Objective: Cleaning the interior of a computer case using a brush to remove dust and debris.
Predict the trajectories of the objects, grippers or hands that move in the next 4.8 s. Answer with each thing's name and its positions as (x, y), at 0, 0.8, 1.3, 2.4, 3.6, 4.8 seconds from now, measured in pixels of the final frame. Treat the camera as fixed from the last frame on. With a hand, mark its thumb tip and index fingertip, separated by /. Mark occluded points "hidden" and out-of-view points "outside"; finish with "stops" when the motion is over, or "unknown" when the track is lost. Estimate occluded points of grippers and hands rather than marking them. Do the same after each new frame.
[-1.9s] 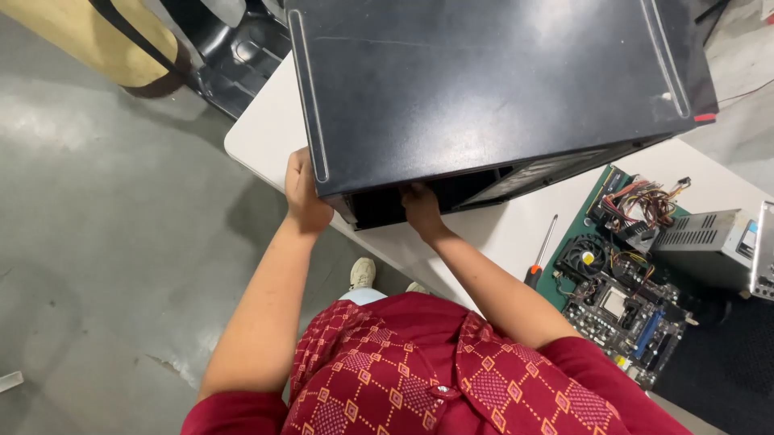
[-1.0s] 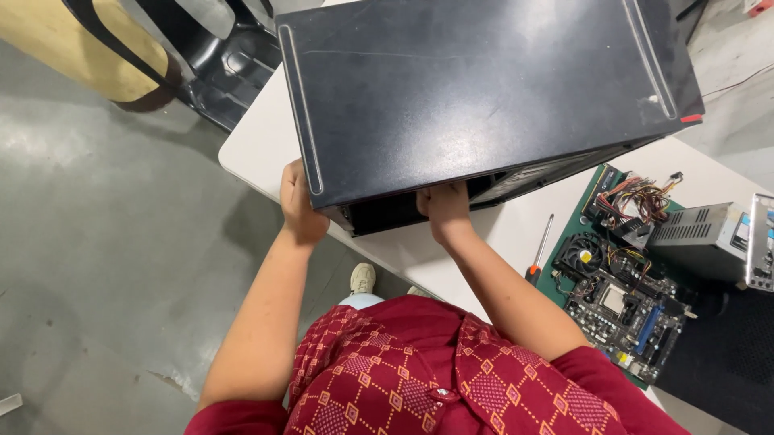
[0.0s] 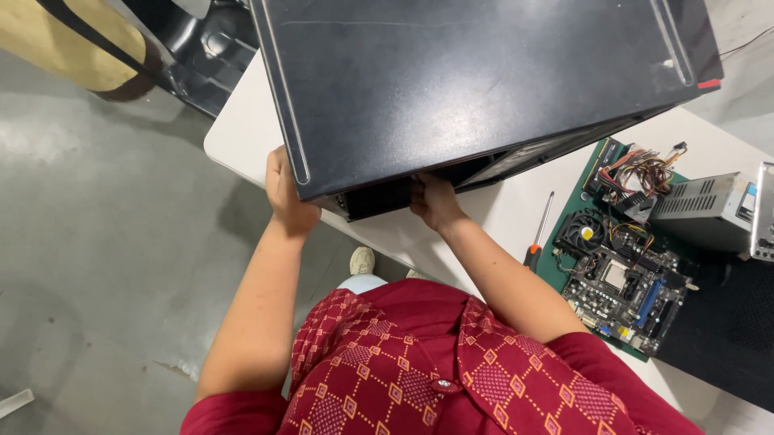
black computer case: (484, 89) (482, 95) (483, 94) (426, 96) (424, 145) (421, 154)
paintbrush with blue and yellow handle: hidden hidden hidden (409, 158) (475, 164) (426, 179)
left hand: (295, 146)/(310, 191) (307, 162)/(302, 182) (308, 161)/(319, 155) (302, 107)/(302, 149) (320, 230)/(337, 253) (385, 259)/(372, 268)
right hand: (422, 174)/(418, 180) (440, 152)/(435, 165) (439, 153)/(431, 157) (412, 185)/(414, 191) (485, 181)/(489, 178) (439, 197)/(441, 190)

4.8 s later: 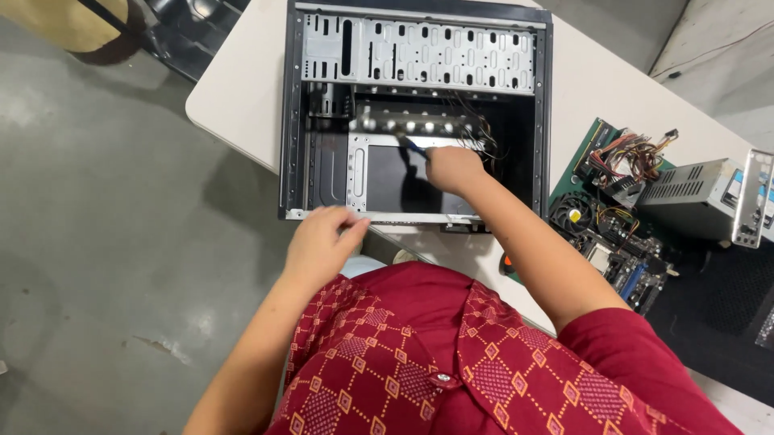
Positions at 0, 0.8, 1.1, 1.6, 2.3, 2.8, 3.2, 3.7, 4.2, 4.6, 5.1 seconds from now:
black computer case: (415, 116) (425, 150) stops
paintbrush with blue and yellow handle: (418, 150) (534, 192) (582, 225) (638, 211) (493, 168) (485, 168) (494, 168) (492, 173) (490, 155) (485, 164) (460, 169)
bundle of thin case wires: (481, 135) (481, 135) (501, 172) (463, 182) (440, 193) (436, 195) stops
left hand: (373, 224)/(359, 234) (468, 145)/(457, 151) (485, 138)/(471, 148) (461, 152)/(460, 158) (438, 187)/(439, 179) (438, 188)/(439, 180) (436, 189)/(439, 179) (435, 188)/(439, 177) (430, 193)/(434, 188) (428, 196)/(433, 195) (425, 196)/(428, 197)
right hand: (431, 169)/(433, 163) (558, 216)/(548, 194) (606, 248)/(596, 232) (692, 204)/(661, 216) (497, 171)/(493, 164) (488, 177)/(486, 168) (498, 168)/(495, 161) (499, 177)/(493, 171) (487, 161)/(484, 144) (486, 166)/(481, 159) (455, 173)/(454, 159)

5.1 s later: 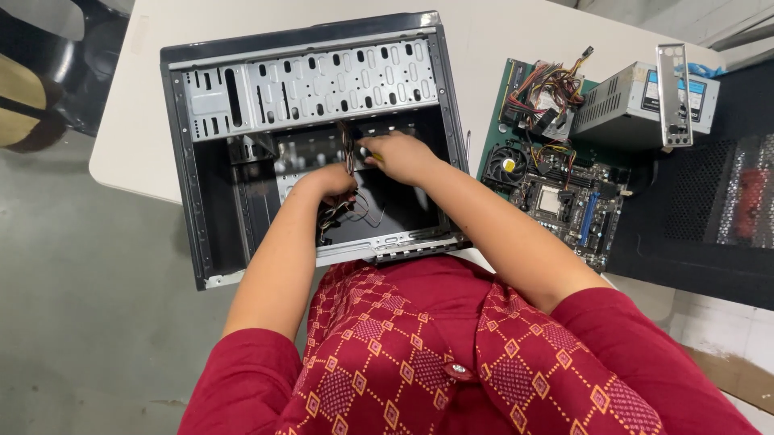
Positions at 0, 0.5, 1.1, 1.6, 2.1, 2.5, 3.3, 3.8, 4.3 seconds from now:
paintbrush with blue and yellow handle: (371, 152) (392, 139) (397, 141) (392, 149) (387, 160) (402, 146) (400, 178) (418, 187) (398, 190)
bundle of thin case wires: (347, 191) (346, 192) (348, 193) (346, 192) (353, 193) (366, 183) stops
left hand: (352, 189)/(358, 188) (350, 188)/(354, 189) (350, 186)/(355, 189) (355, 192)/(355, 194) (362, 188)/(348, 202) (375, 172)/(375, 178) (380, 167)/(382, 172) (376, 165)/(381, 170) (371, 164)/(378, 171)
right hand: (367, 158)/(364, 144) (395, 145)/(394, 140) (396, 151)/(399, 144) (389, 147)/(391, 149) (383, 156)/(383, 160) (402, 138)/(401, 141) (400, 165)/(399, 167) (418, 176)/(416, 179) (401, 186)/(400, 185)

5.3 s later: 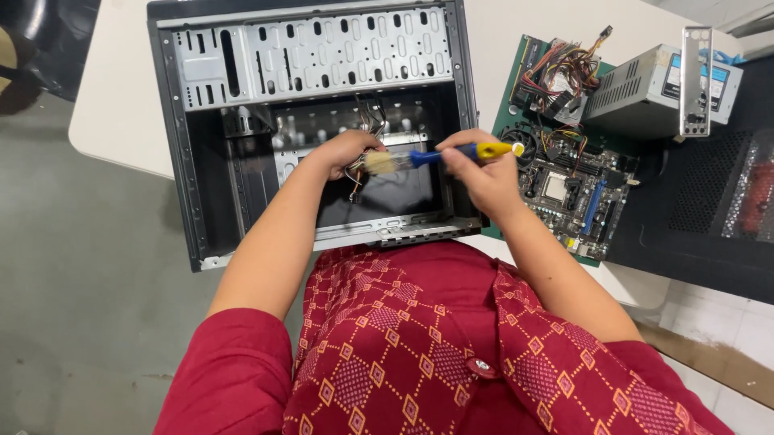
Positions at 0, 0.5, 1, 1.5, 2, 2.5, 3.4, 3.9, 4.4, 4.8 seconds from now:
paintbrush with blue and yellow handle: (435, 156) (403, 176) (454, 143) (468, 135) (452, 149) (405, 165) (445, 147) (435, 157) (437, 148) (433, 132)
left hand: (380, 142)/(381, 150) (381, 145)/(382, 152) (384, 125)/(377, 150) (388, 126)/(378, 131) (398, 126)/(380, 138) (405, 153)/(382, 155) (401, 151)/(378, 151) (396, 136)/(379, 144) (384, 110)/(368, 152) (381, 111)/(370, 154)
right hand: (442, 151)/(439, 147) (408, 178)/(407, 175) (454, 145)/(453, 141) (501, 124)/(489, 124) (473, 143)/(466, 137) (418, 170)/(414, 158) (454, 147)/(451, 143) (444, 157)/(439, 154) (438, 157)/(434, 148) (436, 143)/(431, 136)

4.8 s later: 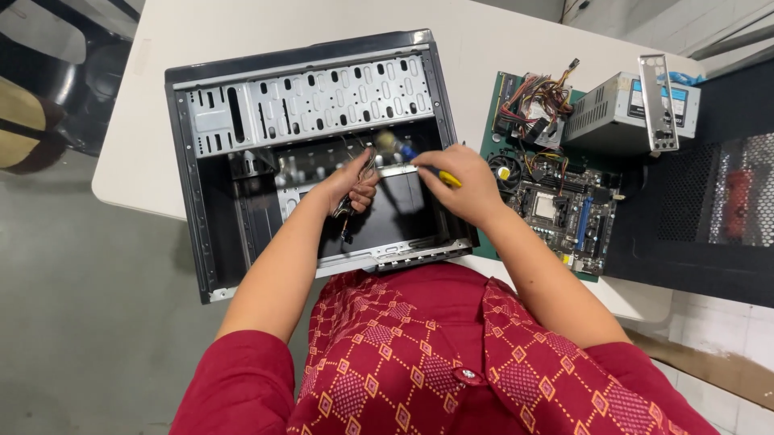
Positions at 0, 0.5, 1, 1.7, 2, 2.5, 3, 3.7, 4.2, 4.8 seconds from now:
paintbrush with blue and yellow handle: (417, 160) (419, 162) (416, 165) (421, 158) (422, 158) (409, 177) (402, 192) (401, 193) (402, 198) (408, 184)
left hand: (372, 145)/(364, 184) (373, 150)/(362, 184) (377, 152)/(362, 186) (376, 148)/(364, 183) (376, 148)/(364, 182) (373, 146)/(365, 180) (374, 159)/(377, 180) (374, 154)/(380, 169) stops
right hand: (420, 169)/(416, 163) (424, 168)/(417, 161) (423, 171)/(417, 164) (424, 167)/(416, 161) (425, 165)/(418, 157) (414, 186)/(407, 178) (407, 197)/(401, 192) (407, 202)/(398, 198) (410, 211)/(399, 207) (413, 203)/(404, 195)

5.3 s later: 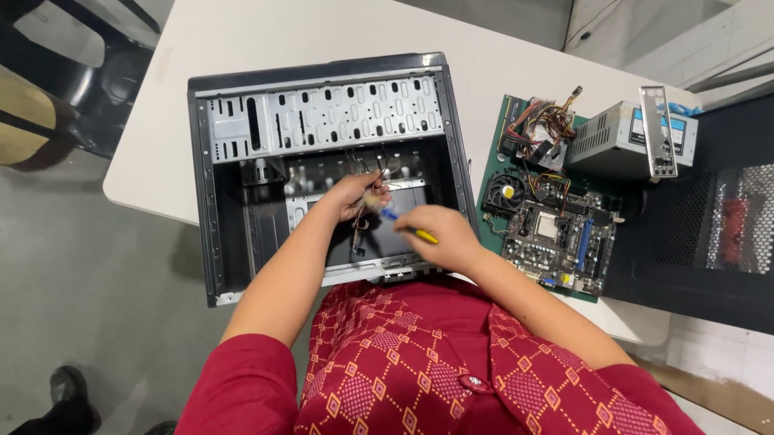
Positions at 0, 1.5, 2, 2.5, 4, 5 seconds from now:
paintbrush with blue and yellow handle: (398, 220) (409, 199) (396, 229) (413, 186) (423, 191) (408, 201)
right hand: (403, 235)/(395, 230) (415, 213)/(408, 208) (403, 235)/(399, 229) (414, 196)/(413, 191) (437, 192)/(432, 189) (415, 205)/(412, 202)

